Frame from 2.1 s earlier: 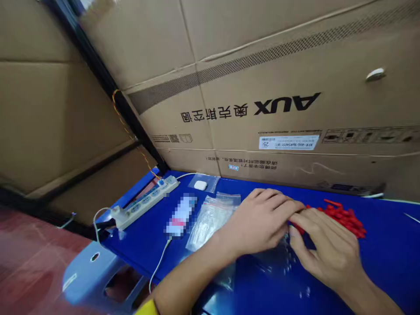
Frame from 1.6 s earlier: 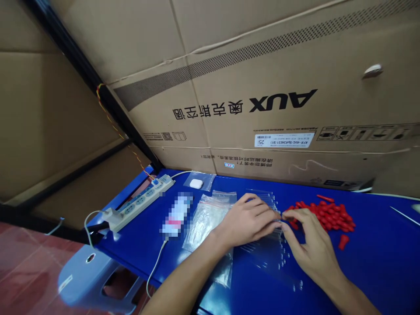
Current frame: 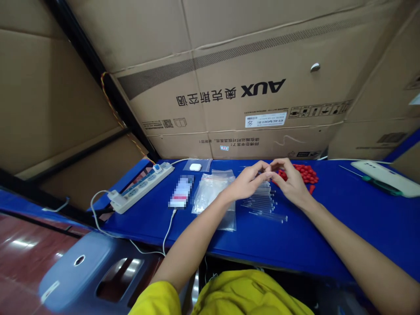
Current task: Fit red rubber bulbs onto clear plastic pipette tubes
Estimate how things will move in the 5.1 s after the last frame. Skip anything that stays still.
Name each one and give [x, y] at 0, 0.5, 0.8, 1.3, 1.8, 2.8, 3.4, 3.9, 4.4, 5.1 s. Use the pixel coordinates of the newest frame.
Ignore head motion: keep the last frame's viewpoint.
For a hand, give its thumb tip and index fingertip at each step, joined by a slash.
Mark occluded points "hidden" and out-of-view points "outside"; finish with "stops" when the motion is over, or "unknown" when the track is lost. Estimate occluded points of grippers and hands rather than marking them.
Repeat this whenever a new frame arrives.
left hand: [273, 174]/[269, 177] [275, 174]/[270, 180] [268, 174]/[265, 176] [249, 170]/[243, 159] [234, 169]/[230, 165] [259, 186]/[259, 184] [260, 188]/[259, 186] [257, 179]/[258, 180] [287, 234]/[285, 221] [273, 222]/[271, 215]
right hand: [268, 175]/[271, 168] [271, 175]/[269, 169] [273, 172]/[270, 167] [274, 172]/[271, 165] [262, 186]/[260, 182] [263, 188]/[263, 187] [264, 188]/[266, 189] [282, 168]/[280, 167] [316, 165]/[319, 169] [306, 191]/[317, 185]

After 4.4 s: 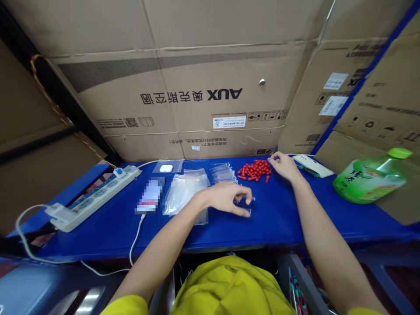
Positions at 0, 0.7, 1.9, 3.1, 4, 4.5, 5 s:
clear pipette tube: [238, 205] [242, 204] [226, 167] [227, 168] stops
red rubber bulb: hidden [266, 178] [238, 166] [235, 167] stops
left hand: [248, 216]/[246, 206] [238, 210]/[237, 204] [231, 166]/[228, 170] [233, 168]/[231, 176] [232, 172]/[230, 176] stops
right hand: [269, 160]/[271, 163] [263, 182]/[270, 175] [236, 170]/[238, 167] [235, 170]/[237, 170] [235, 172]/[235, 171] stops

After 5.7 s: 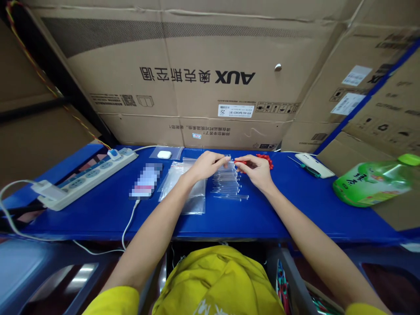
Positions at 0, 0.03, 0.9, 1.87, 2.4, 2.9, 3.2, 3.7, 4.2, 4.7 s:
left hand: [230, 158]/[226, 169] [230, 158]/[225, 169] [232, 161]/[232, 167] [231, 159]/[232, 165] [232, 158]/[233, 165] [234, 158]/[235, 165] [234, 160]/[234, 167] [232, 160]/[233, 160] [233, 159]/[233, 162] [234, 161]/[236, 163]

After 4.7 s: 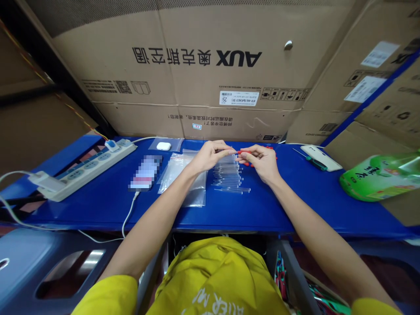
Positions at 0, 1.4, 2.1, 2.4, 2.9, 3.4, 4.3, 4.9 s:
clear pipette tube: [229, 152] [229, 152] [230, 153] [231, 153] [231, 150] [231, 152] [225, 195] [234, 192]
red rubber bulb: [240, 152] [241, 152] [240, 153] [241, 153] [242, 151] [241, 153] [241, 189] [248, 196]
left hand: [235, 152]/[237, 154] [234, 152]/[235, 157] [237, 153]/[239, 158] [236, 153]/[238, 157] [235, 152]/[237, 152] [236, 151]/[237, 155] [233, 185]/[232, 182] [228, 188]/[229, 188]
right hand: [240, 154]/[241, 152] [242, 153]/[242, 152] [243, 155]/[241, 153] [242, 155]/[242, 153] [244, 156]/[241, 150] [242, 156]/[241, 153] [238, 194]/[241, 192] [242, 199]/[250, 195]

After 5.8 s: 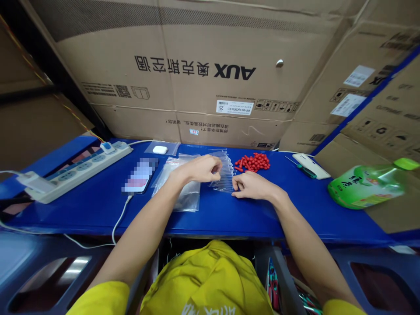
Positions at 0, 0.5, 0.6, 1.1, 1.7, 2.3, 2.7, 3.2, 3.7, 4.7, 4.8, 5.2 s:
clear pipette tube: hidden hidden hidden [230, 166] [227, 158] [229, 157] [229, 157] [228, 160] [228, 158] [227, 161] stops
red rubber bulb: hidden hidden hidden [241, 167] [237, 157] [238, 155] [239, 157] [238, 159] [238, 157] [237, 161] stops
left hand: [215, 176]/[215, 175] [222, 170]/[221, 173] [223, 169]/[221, 172] [232, 168]/[228, 173] [232, 157]/[230, 165] [234, 156]/[234, 163] [234, 159]/[235, 163] [233, 161]/[236, 162] [233, 157]/[237, 160] [233, 161]/[236, 165] stops
right hand: [236, 195]/[237, 192] [236, 177]/[238, 178] [245, 171]/[244, 170] [242, 170]/[242, 170] [236, 162]/[236, 159] [238, 159]/[239, 158] [237, 161]/[238, 158] [236, 163]/[238, 161] [237, 161]/[239, 158] [238, 161]/[238, 161] [238, 161]/[238, 161] [236, 164]/[236, 163]

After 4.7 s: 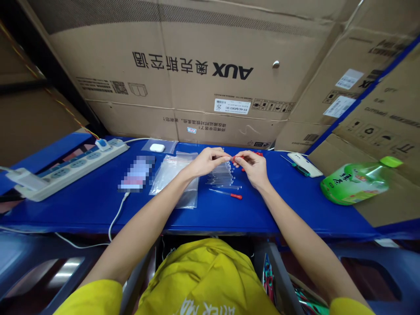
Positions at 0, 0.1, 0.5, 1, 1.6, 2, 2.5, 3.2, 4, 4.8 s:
left hand: [231, 159]/[234, 163] [231, 159]/[234, 163] [230, 160]/[233, 163] [229, 158]/[229, 160] [229, 160]/[231, 164] [229, 160]/[230, 161] [230, 155]/[230, 158] [231, 157]/[231, 160] [231, 153]/[225, 159] [232, 156]/[227, 160]

